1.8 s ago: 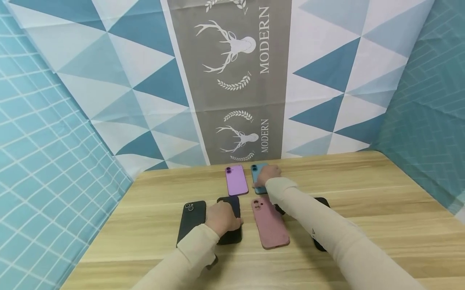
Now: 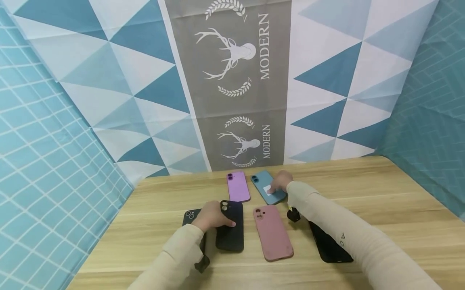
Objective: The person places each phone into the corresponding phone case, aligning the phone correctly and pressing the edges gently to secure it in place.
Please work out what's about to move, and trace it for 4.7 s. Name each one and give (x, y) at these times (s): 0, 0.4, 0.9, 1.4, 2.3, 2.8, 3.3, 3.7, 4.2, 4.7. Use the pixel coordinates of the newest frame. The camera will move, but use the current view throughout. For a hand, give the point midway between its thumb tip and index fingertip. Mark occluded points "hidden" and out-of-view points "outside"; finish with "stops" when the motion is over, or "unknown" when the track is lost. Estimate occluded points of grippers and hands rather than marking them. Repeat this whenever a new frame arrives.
black phone case: (230, 226) (231, 224) (231, 218) (232, 211) (239, 195) (243, 195) (246, 198) stops
teal phone: (267, 187) (268, 187) (270, 187) (271, 184) (267, 182) (263, 187) (260, 192) (260, 197) (261, 205) (262, 208)
left hand: (225, 222) (220, 223) (223, 211) (222, 203) (224, 189) (228, 190) (231, 192) (234, 194) (232, 195) (233, 202)
right hand: (271, 187) (269, 187) (275, 181) (276, 181) (271, 180) (264, 185) (259, 191) (257, 198) stops

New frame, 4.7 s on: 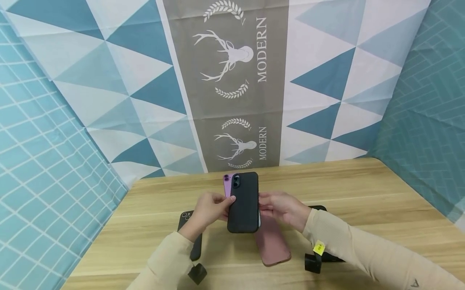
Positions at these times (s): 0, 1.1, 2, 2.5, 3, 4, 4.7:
black phone case: (244, 202) (250, 204) (241, 195) (244, 197) (247, 197) (248, 204) (253, 218)
left hand: (230, 203) (234, 206) (231, 205) (232, 207) (236, 204) (235, 211) (242, 215)
right hand: (252, 200) (251, 201) (250, 210) (249, 216) (252, 217) (252, 212) (253, 219)

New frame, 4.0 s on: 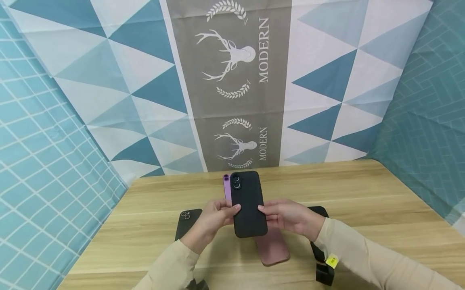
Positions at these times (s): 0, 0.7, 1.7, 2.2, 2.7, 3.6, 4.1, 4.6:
black phone case: (248, 204) (253, 218) (253, 227) (253, 227) (252, 232) (259, 236) (259, 242) (259, 243)
left hand: (235, 210) (242, 215) (240, 221) (241, 218) (238, 215) (243, 216) (239, 209) (239, 211)

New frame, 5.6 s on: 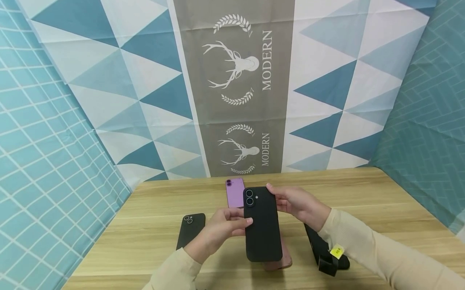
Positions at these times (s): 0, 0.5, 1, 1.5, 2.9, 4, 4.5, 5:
black phone case: (262, 224) (254, 225) (239, 222) (229, 227) (225, 235) (226, 240) stops
pink phone case: (283, 255) (283, 255) (283, 255) (283, 255) (276, 239) (281, 245) (280, 249) (280, 244)
left hand: (250, 222) (241, 220) (225, 218) (214, 223) (210, 235) (211, 225) (227, 199) (236, 195)
right hand: (261, 191) (259, 196) (263, 212) (266, 241) (269, 250) (277, 251) stops

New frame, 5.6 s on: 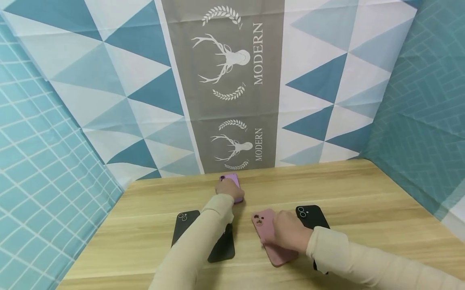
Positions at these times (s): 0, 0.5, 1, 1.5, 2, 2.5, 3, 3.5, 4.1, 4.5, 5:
pink phone case: (274, 237) (272, 236) (270, 236) (272, 235) (274, 235) (269, 224) (261, 207) (253, 197) (251, 195) (255, 191) (256, 191)
purple phone: (232, 188) (232, 188) (233, 188) (233, 188) (234, 190) (229, 190) (235, 187) (242, 189) (241, 198) (242, 201) (244, 202)
left hand: (232, 195) (232, 193) (230, 192) (227, 191) (220, 191) (218, 194) (225, 193) (236, 196) (235, 200) (237, 200) (240, 199)
right hand: (267, 242) (269, 247) (268, 243) (269, 237) (272, 225) (270, 215) (266, 202) (262, 193) (260, 190) (263, 186) (263, 185)

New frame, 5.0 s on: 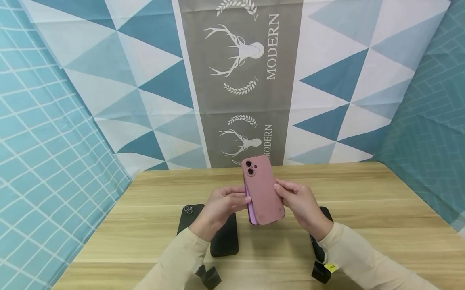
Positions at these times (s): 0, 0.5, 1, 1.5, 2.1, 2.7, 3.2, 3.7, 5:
pink phone case: (263, 189) (264, 191) (256, 196) (254, 185) (255, 186) (253, 186) (252, 184) (253, 184) (252, 190)
left hand: (246, 196) (247, 195) (244, 198) (241, 189) (249, 208) (247, 209) (245, 207) stops
right hand: (271, 183) (272, 187) (265, 192) (259, 204) (260, 202) (259, 204) (258, 211) (257, 210) (257, 204)

